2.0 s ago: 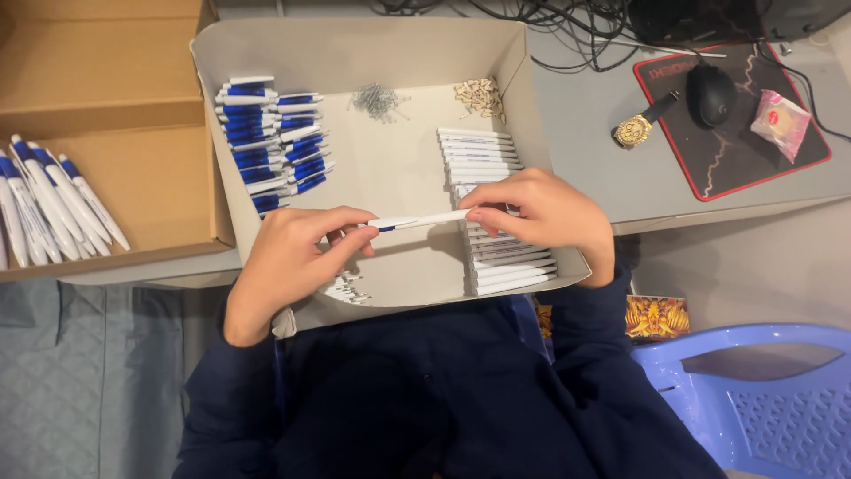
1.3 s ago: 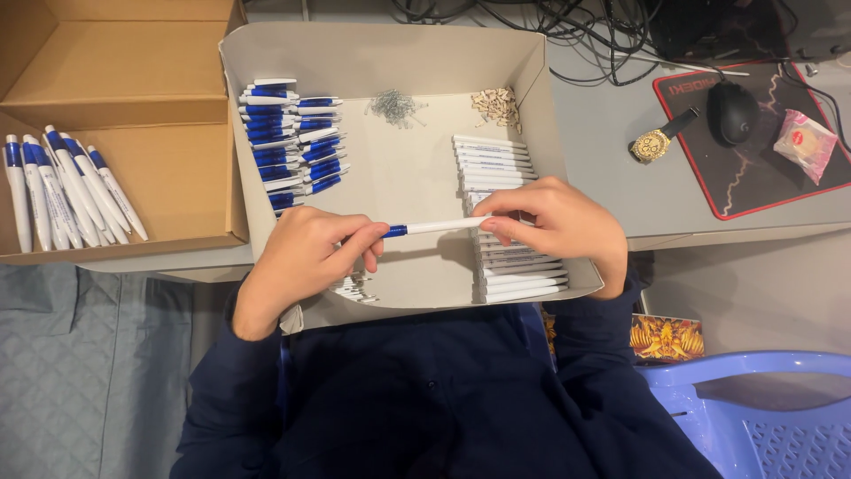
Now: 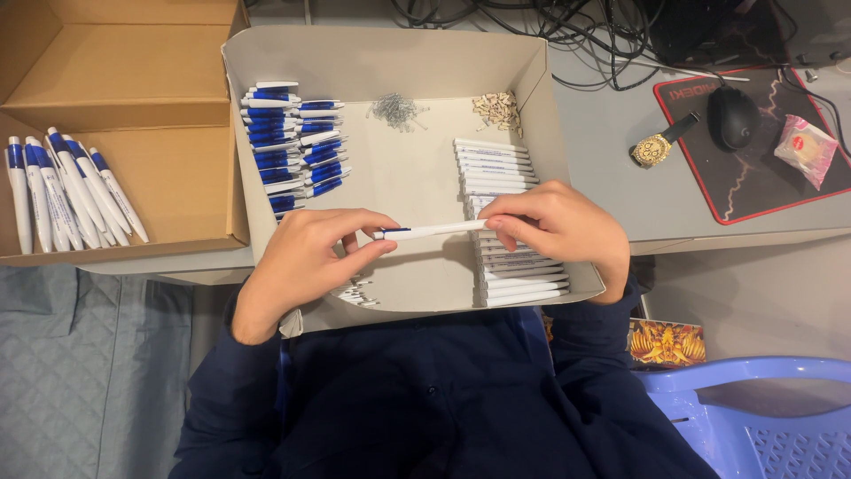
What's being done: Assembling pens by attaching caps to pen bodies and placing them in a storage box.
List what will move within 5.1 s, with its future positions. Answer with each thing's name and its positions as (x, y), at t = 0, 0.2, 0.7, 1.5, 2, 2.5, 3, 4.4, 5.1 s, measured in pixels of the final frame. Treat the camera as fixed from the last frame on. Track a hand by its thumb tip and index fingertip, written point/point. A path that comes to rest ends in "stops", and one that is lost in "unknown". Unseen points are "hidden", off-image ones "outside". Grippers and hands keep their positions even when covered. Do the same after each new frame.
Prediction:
left hand: (385, 244)/(396, 230) (383, 241)/(396, 234) (381, 243)/(395, 242) (380, 232)/(390, 247) (388, 254)/(395, 240) (382, 245)/(392, 239) (381, 232)/(383, 260) (383, 239)/(397, 239) (378, 236)/(387, 249)

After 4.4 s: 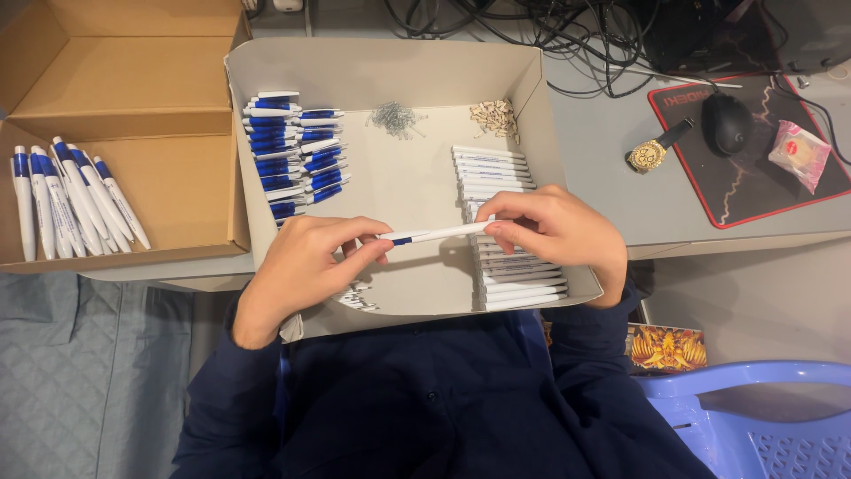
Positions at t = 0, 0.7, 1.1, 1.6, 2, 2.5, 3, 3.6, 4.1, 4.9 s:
white pen barrel: (456, 230) (455, 232) (455, 231) (458, 225) (461, 216) (462, 213) (460, 220) stops
blue and white pen cap: (391, 238) (391, 241) (393, 239) (392, 232) (391, 212) (369, 189) (453, 81) (500, 85) (504, 90) (386, 80)
left hand: (382, 244)/(396, 243) (377, 240)/(386, 253) (377, 235)/(376, 261) (375, 226)/(369, 266) (369, 215)/(383, 228) (344, 197)/(359, 190) (430, 81)/(408, 95) (464, 67)/(478, 82) (464, 63)/(474, 89) (358, 69)/(367, 74)

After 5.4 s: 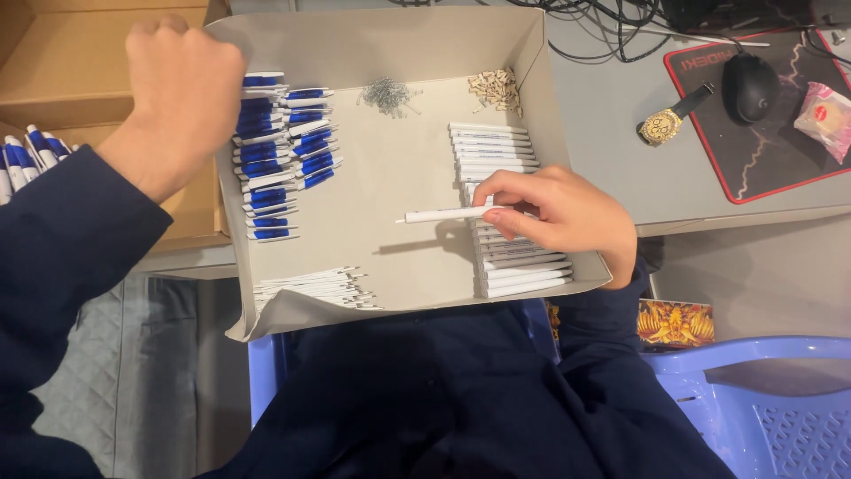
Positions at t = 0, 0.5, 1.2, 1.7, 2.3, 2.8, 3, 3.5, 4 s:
white pen barrel: (451, 213) (454, 213) (452, 214) (454, 214) (473, 216) (482, 212) (481, 207) (485, 199) (488, 195)
left hand: (194, 98)/(208, 99) (200, 87)/(214, 72) (230, 103)/(239, 96) (409, 244)/(402, 221) (419, 221)/(394, 232) (382, 222)/(435, 195) (378, 215)/(425, 193) (359, 213)/(385, 209) (331, 206)/(365, 183)
right hand: (491, 214)/(483, 211) (492, 215)/(484, 211) (490, 214)/(485, 215) (490, 214)/(485, 213) (487, 225)/(478, 215) (489, 222)/(464, 206) (492, 215)/(459, 202) (499, 202)/(454, 188) (500, 200)/(463, 187)

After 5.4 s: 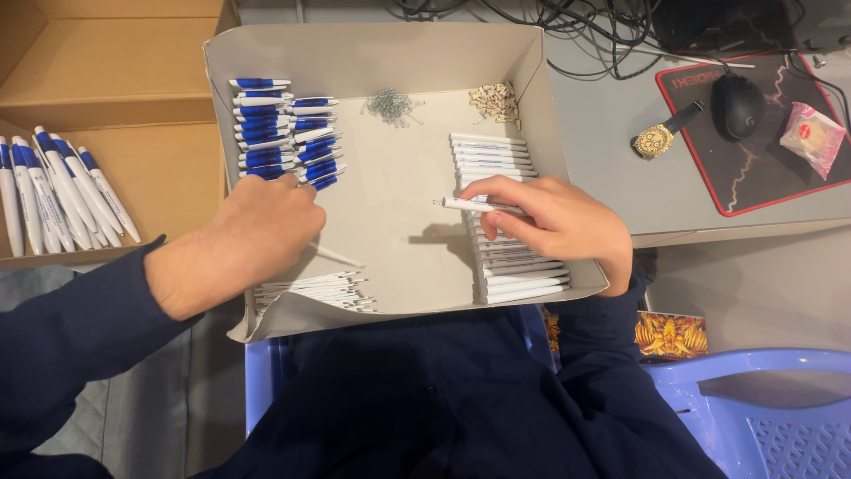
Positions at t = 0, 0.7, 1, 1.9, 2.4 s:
left hand: (284, 229)/(295, 227) (317, 251)/(316, 258) (320, 266)/(320, 269) (407, 221)/(411, 212) (414, 211)/(409, 217)

